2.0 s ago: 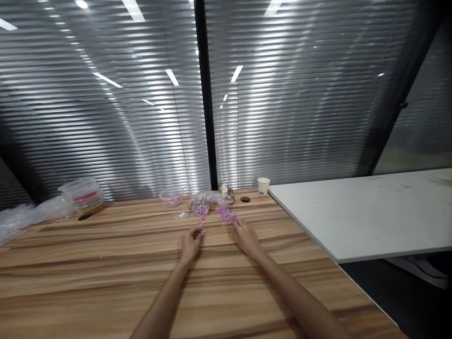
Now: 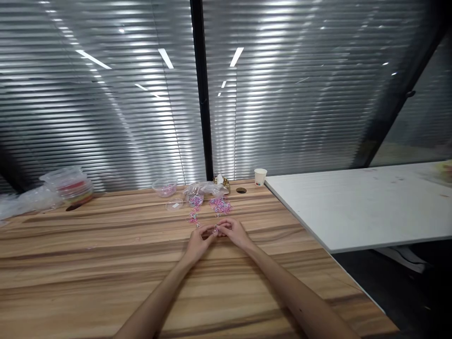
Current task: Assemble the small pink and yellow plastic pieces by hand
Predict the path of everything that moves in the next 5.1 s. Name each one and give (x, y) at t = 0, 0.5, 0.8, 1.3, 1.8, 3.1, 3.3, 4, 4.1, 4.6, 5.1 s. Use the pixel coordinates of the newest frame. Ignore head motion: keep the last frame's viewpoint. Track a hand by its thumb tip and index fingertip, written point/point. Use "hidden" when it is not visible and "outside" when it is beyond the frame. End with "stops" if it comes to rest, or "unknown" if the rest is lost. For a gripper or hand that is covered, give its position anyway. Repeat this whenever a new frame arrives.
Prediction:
empty clear plastic bowl: hidden hidden hidden hidden hidden hidden hidden (384, 190) (384, 190) (384, 190) (311, 207)
left hand: (218, 234)/(219, 227) (215, 231)/(216, 230) (215, 231)/(214, 231) (214, 229)/(211, 231) (215, 231)/(212, 228) (216, 231)/(211, 232) (216, 230)/(212, 231) (214, 228)/(214, 231) (215, 229)/(214, 230) (213, 228)/(211, 229) (210, 227)/(210, 227)
right hand: (217, 227)/(218, 226) (216, 229)/(216, 227) (215, 230)/(216, 230) (215, 230)/(218, 230) (215, 231)/(218, 230) (215, 231)/(217, 232) (215, 231)/(217, 232) (215, 230)/(218, 231) (216, 229)/(219, 229) (226, 219)/(226, 217) (294, 209)/(296, 202)

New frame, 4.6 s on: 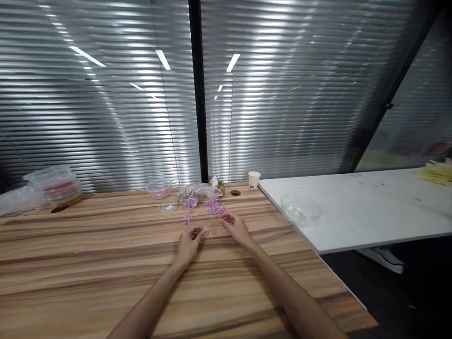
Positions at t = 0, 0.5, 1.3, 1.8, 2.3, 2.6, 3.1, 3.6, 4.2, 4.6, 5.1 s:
small pink beaded piece: (206, 232) (203, 230) (199, 228) (196, 227) (196, 227) (196, 227) (196, 227) (196, 227) (196, 227) (196, 227) hidden
empty clear plastic bowl: (301, 209) (301, 209) (201, 208) (132, 210) (126, 214) (102, 204) (102, 204) (102, 204) (102, 204) (102, 204) hidden
left hand: (206, 230)/(205, 231) (204, 229)/(203, 229) (201, 229)/(198, 219) (143, 215)/(141, 215) (151, 219)/(148, 221) (146, 223)/(142, 218) unknown
right hand: (220, 221)/(220, 219) (286, 211)/(287, 204) (212, 231)/(205, 227) (216, 228)/(208, 215) (217, 229)/(210, 216) (217, 230)/(210, 217) (221, 227)/(215, 215) (221, 226)/(216, 215) (221, 227)/(216, 221) (235, 219)/(234, 213) (218, 226)/(215, 216)

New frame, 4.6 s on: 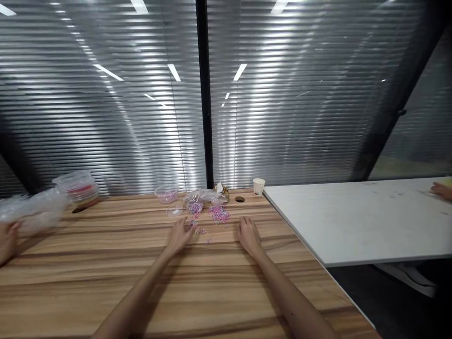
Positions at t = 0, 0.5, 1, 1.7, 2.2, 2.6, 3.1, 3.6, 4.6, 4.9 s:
small pink beaded piece: (201, 231) hidden hidden hidden (213, 224) (212, 234) (216, 235) stops
left hand: (197, 228)/(191, 219) (209, 229)/(203, 218) (204, 234)/(204, 233) (205, 238)/(210, 231) (214, 225)/(215, 225) (213, 232)/(214, 234) (215, 235)/(216, 233) (216, 236)/(218, 236) stops
right hand: (239, 226)/(238, 220) (222, 232)/(220, 222) (225, 230)/(223, 227) (218, 235)/(215, 227) (223, 234)/(218, 229) (216, 235)/(213, 232) (216, 235)/(215, 236) stops

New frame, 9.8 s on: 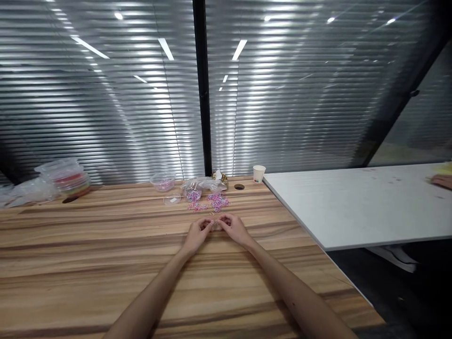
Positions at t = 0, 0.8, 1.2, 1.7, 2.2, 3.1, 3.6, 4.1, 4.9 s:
left hand: (215, 222)/(216, 224) (215, 222)/(216, 225) (217, 225)/(219, 227) (218, 228)/(221, 229) (220, 232)/(222, 236) (216, 224)/(218, 229) (217, 226)/(218, 231) stops
right hand: (217, 221)/(217, 223) (217, 222)/(216, 223) (220, 223)/(220, 227) (221, 223)/(223, 230) (219, 220)/(225, 233) (219, 224)/(218, 227) (220, 224)/(221, 229) (218, 225)/(220, 234) (218, 225)/(221, 234)

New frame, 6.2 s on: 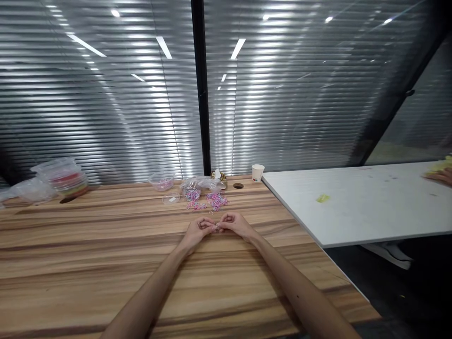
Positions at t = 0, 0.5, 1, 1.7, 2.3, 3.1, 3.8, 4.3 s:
small pink beaded piece: (217, 227) (217, 224) (218, 226) (197, 213) hidden hidden hidden hidden
small yellow piece: (323, 199) (323, 199) (323, 199) (323, 199) (323, 199) (323, 197) (230, 206) (205, 220)
left hand: (218, 228)/(215, 224) (216, 226)/(215, 223) (216, 226)/(217, 225) (196, 215)/(197, 215) (194, 216)/(197, 215) (195, 216)/(198, 211) (201, 214)/(205, 210) (207, 217)/(206, 211)
right hand: (219, 226)/(220, 224) (221, 223)/(222, 219) (219, 224)/(220, 221) (223, 215)/(223, 218) (246, 200)/(243, 200) (312, 202)/(311, 199) (243, 206)/(242, 203) (211, 223)/(215, 222)

